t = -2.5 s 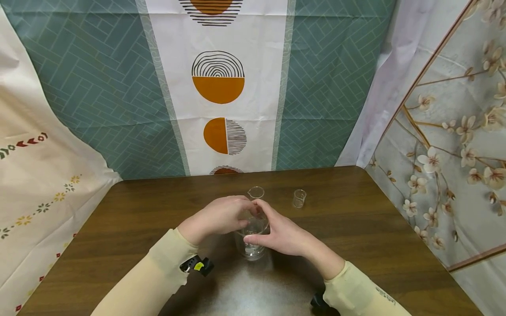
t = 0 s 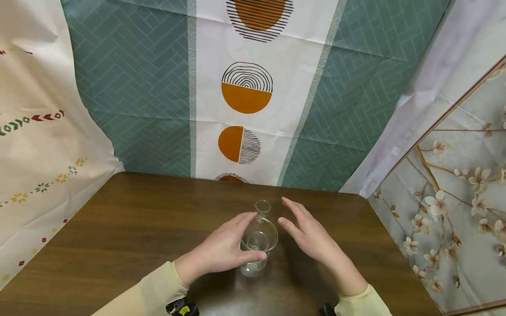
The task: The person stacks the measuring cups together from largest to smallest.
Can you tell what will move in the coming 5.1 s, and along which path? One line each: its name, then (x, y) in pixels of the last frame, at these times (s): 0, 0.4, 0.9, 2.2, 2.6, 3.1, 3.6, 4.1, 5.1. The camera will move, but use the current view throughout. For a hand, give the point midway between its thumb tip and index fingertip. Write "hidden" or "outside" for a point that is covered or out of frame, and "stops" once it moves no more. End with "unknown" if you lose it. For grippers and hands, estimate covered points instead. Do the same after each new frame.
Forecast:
right hand: (278, 209) (277, 205) (275, 201) (263, 203) stops

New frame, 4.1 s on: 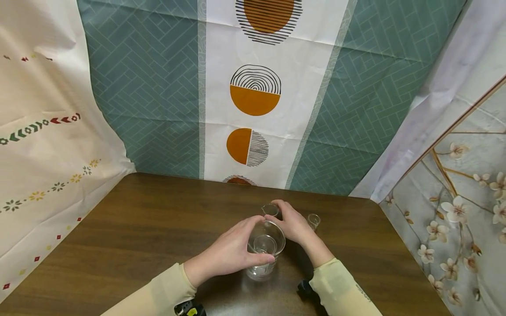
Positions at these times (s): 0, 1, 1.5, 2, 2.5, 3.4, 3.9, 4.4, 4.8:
small clear glass beaker: (270, 214) (272, 212) (276, 209) (280, 209) (283, 210) (282, 212) stops
right hand: (267, 210) (269, 208) (274, 204) (278, 203) (281, 204) (279, 207) stops

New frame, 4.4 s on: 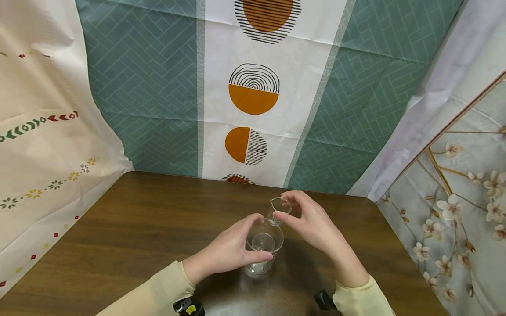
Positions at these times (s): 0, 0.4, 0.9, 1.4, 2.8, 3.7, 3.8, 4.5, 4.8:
small clear glass beaker: (278, 212) (278, 211) (276, 211) (276, 210) (276, 212) (271, 225) (271, 226) (268, 233) (267, 235)
right hand: (276, 207) (275, 207) (274, 207) (274, 205) (272, 209) (267, 222) (266, 224) (263, 229) (263, 232)

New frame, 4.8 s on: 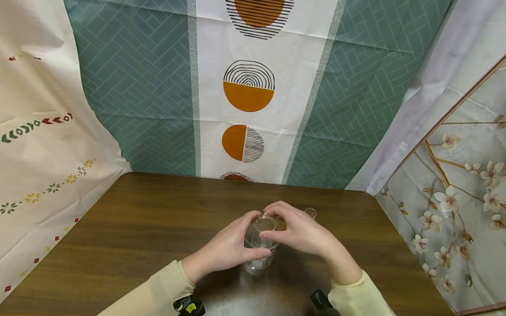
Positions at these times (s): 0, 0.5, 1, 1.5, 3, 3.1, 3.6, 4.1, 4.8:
small clear glass beaker: (264, 232) (263, 234) (263, 235) (263, 237) (263, 242) (263, 242) (262, 243) (261, 244) (260, 246)
right hand: (260, 229) (258, 231) (259, 234) (258, 236) (257, 243) stops

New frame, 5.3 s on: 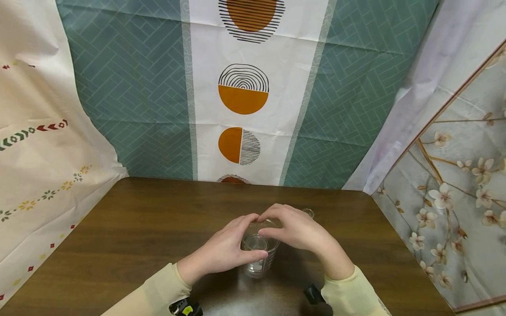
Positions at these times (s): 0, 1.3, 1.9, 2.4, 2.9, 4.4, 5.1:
right hand: (257, 229) (284, 206) (295, 202) (301, 200) (303, 205) (305, 209) (305, 214)

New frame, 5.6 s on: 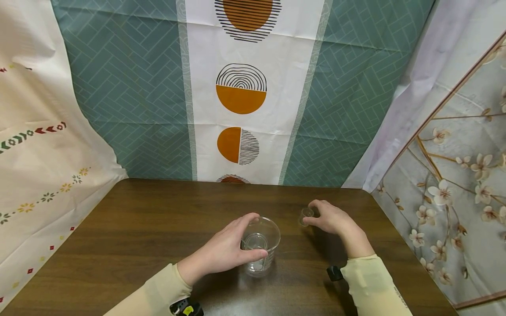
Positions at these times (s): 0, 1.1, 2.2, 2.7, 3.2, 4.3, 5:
tiny clear glass beaker: (305, 217) (305, 218) (305, 218) (303, 216) (301, 217) (292, 213) (285, 214)
right hand: (304, 215) (303, 217) (303, 217) (302, 215) (299, 215) (290, 211) (284, 212)

